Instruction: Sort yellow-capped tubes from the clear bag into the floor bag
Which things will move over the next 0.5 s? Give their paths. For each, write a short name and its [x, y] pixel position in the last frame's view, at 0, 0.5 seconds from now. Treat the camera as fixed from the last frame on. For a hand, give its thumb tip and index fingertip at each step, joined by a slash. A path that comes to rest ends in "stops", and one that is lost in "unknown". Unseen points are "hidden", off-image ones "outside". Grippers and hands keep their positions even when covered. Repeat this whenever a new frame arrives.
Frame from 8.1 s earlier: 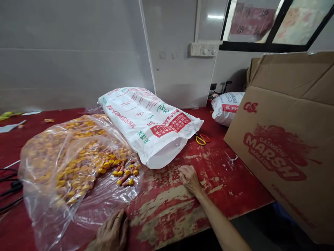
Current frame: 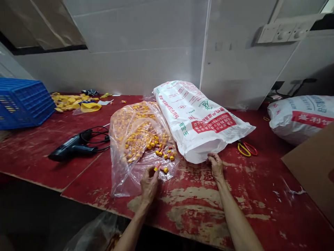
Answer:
yellow-capped tube: [156, 169] [179, 190]
left hand: [158, 170]/[157, 167] [175, 192]/[173, 185]
right hand: [209, 157]/[208, 155] [187, 189]/[186, 185]

